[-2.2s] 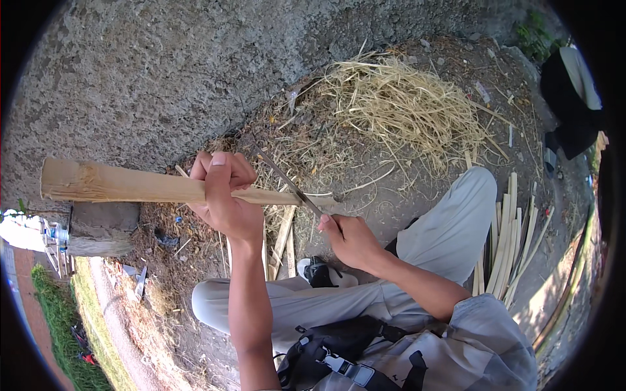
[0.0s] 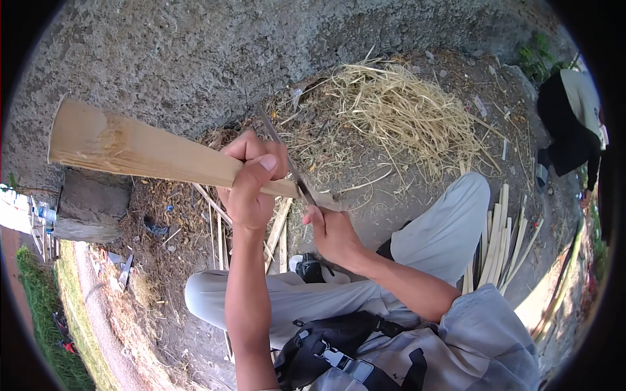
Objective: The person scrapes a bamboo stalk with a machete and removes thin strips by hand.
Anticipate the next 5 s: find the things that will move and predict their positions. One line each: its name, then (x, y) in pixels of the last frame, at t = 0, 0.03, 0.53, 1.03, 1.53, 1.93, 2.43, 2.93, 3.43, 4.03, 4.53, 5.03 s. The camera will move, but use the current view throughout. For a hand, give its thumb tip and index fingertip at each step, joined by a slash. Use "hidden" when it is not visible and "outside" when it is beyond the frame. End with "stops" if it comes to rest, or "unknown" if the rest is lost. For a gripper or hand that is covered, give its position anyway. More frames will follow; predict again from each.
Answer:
split bamboo stalk: (227, 171) (228, 172) (231, 179) (232, 182) (237, 181) (242, 184) (239, 184) (242, 181) (262, 181) (252, 187) (255, 179) (246, 183)
machete: (291, 168) (294, 168) (274, 177) (261, 183) (285, 179) (261, 176) (282, 183) (299, 186) (285, 177) (306, 185) (297, 185) (280, 181)
left hand: (260, 155)/(249, 171) (263, 159)/(251, 174) (214, 155)/(206, 170) (214, 157)/(209, 172) (222, 154)/(214, 169) (224, 161)/(215, 175) (222, 166)/(215, 179) (220, 158)/(212, 172) (246, 168)/(232, 175) (234, 181)/(218, 183) (228, 173)/(214, 176) (213, 175)/(203, 180)
right hand: (314, 207)/(312, 219) (313, 210)/(312, 222) (303, 209)/(306, 227) (299, 222)/(298, 229) (308, 205)/(307, 224) (302, 212)/(301, 230) (307, 209)/(309, 229) (316, 210)/(319, 228) (313, 213)/(308, 233) (321, 201)/(323, 219) (318, 206)/(318, 224) (310, 214)/(310, 227)

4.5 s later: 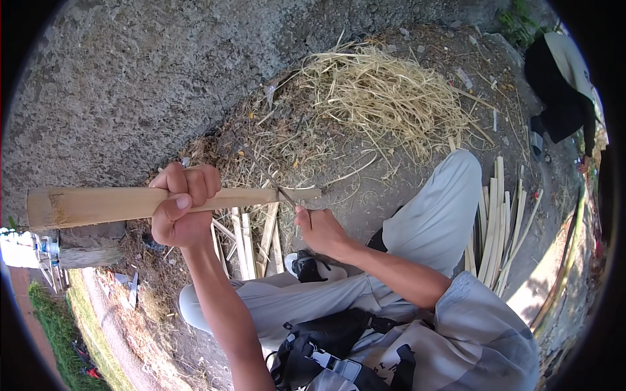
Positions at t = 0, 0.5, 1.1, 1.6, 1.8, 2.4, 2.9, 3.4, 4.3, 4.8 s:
split bamboo stalk: (213, 199) (208, 203) (212, 196) (213, 191) (211, 193) (190, 229) (168, 196) (157, 177) (298, 99) (330, 103)
machete: (276, 187) (258, 185) (326, 199) (333, 201) (310, 198) (331, 184) (330, 183) (331, 175) (299, 69) (328, 70)
left hand: (185, 199)/(175, 202) (173, 203)/(167, 206) (181, 192)/(172, 197) (183, 181)/(175, 187) (181, 185)/(173, 190) (90, 254)/(86, 249) (133, 165)/(141, 166) (115, 175)/(160, 149) (257, 154)/(247, 138) (315, 171)/(304, 159)
right hand: (300, 206)/(304, 223) (291, 215)/(295, 227) (332, 222)/(340, 225) (343, 226)/(351, 228) (324, 224)/(333, 225) (334, 212)/(340, 218) (333, 211)/(340, 218) (334, 205)/(342, 211) (293, 151)/(313, 147) (312, 146)/(331, 147)

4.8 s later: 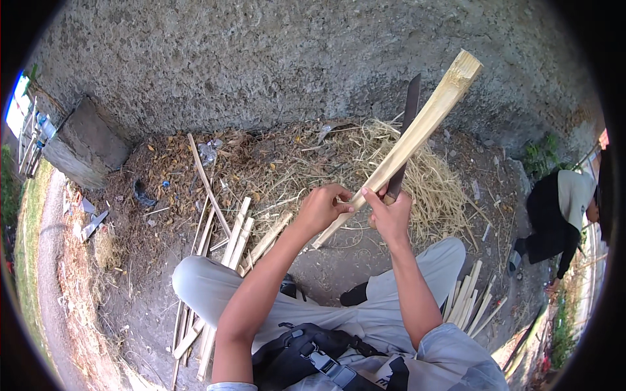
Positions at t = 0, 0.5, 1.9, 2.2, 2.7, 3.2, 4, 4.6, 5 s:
split bamboo stalk: (391, 164) (410, 170) (421, 187) (409, 195) (439, 181) (438, 180) (432, 194) stops
machete: (406, 142) (437, 162) (482, 187) (490, 200) (507, 226) (512, 234) (517, 241) stops
left hand: (353, 208)/(348, 195) (347, 202)/(342, 198) (363, 202)/(372, 197) (337, 167)/(339, 167) (312, 160)/(313, 162) (316, 162)/(304, 157) (307, 166)/(309, 162) (261, 140)/(265, 142) (295, 147)/(290, 136)
right hand: (367, 187)/(380, 195) (392, 177)/(402, 189) (436, 172)/(444, 189) (457, 178)/(460, 195) (501, 195)/(495, 203) (513, 207)/(505, 216) (514, 215)/(508, 224) (510, 221)/(505, 230) (513, 220)/(507, 229)

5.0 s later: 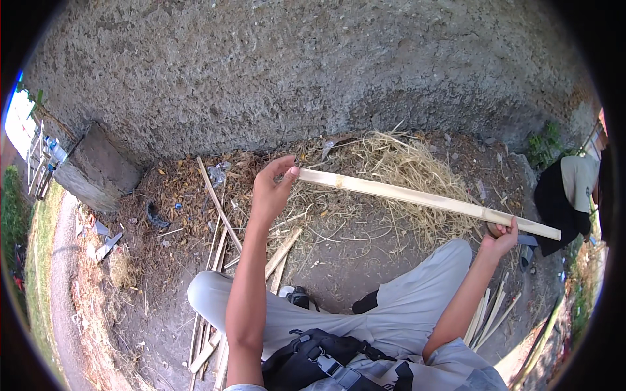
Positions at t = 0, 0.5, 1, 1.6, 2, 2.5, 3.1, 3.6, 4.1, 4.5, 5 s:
split bamboo stalk: (430, 200) (429, 205) (430, 212) (428, 217) (426, 185) (359, 192) (276, 203) (274, 197) (298, 188) (308, 188) (306, 192)
machete: (520, 239) (521, 237) (520, 238) (517, 240) (497, 229) (449, 212) (345, 250) (347, 276) (350, 251) (353, 246) (352, 223)
left hand: (297, 166)/(292, 156) (303, 177)/(300, 170) (299, 185)/(301, 182) (273, 174)/(275, 169) (328, 194)/(320, 191) (284, 171)/(318, 154) (204, 150)/(204, 181) (241, 139)/(242, 172) (294, 146)/(293, 179) (300, 150)/(304, 172) (291, 152)/(295, 182)
right hand: (516, 215)/(510, 225) (517, 220)/(510, 230) (517, 221)/(511, 230) (514, 224)/(509, 232) (496, 208)/(491, 211) (444, 193)/(440, 199) (334, 253)/(335, 259) (358, 296)/(358, 293) (353, 274)/(359, 271) (350, 264)/(355, 266) (355, 252)/(356, 249)

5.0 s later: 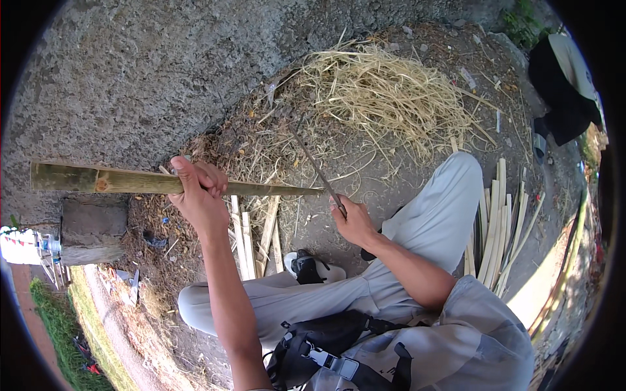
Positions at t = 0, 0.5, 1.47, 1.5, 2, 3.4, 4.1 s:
split bamboo stalk: (217, 187) (207, 189) (198, 191) (198, 190) (202, 190) (205, 198) (209, 201)
machete: (318, 171) (261, 154) (248, 162) (247, 161) (265, 173) (250, 174) (268, 173)
left hand: (174, 156)/(201, 181) (186, 154)/(199, 187) (201, 161)/(208, 191) (201, 160)/(208, 191) (207, 162)/(214, 193) (201, 170)/(209, 200) (195, 170)/(205, 204)
right hand: (333, 204)/(335, 198) (301, 204)/(296, 207) (289, 201)/(293, 210) (289, 201)/(293, 210) (294, 206)/(294, 213) (280, 205)/(286, 220) (288, 205)/(288, 219)

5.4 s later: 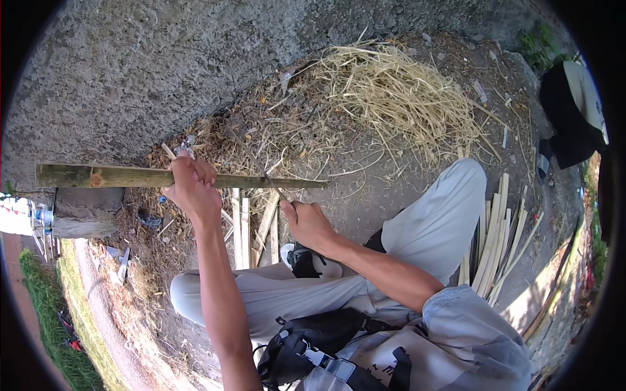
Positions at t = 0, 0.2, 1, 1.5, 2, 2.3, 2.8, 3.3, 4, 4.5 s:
split bamboo stalk: (217, 181) (215, 183) (226, 167) (229, 167) (231, 165) (222, 168) (211, 176) (215, 186) (210, 188) (209, 188)
machete: (269, 181) (297, 180) (298, 166) (289, 158) (316, 180) (291, 175) (317, 203) (333, 194) (327, 197) (340, 199)
left hand: (182, 149)/(188, 171) (191, 152)/(199, 180) (211, 137)/(214, 167) (211, 135)/(215, 167) (219, 130)/(221, 161) (194, 139)/(200, 165) (199, 152)/(205, 181) (189, 160)/(192, 185) (180, 165)/(186, 189) (183, 162)/(189, 187)
right hand: (283, 200)/(292, 214) (303, 198)/(309, 213) (309, 190)/(312, 208) (303, 191)/(305, 210) (321, 199)/(324, 212) (309, 208)/(311, 217) (325, 220)/(328, 231) (336, 212)/(343, 224) (327, 213)/(335, 221) (343, 214)/(352, 224)

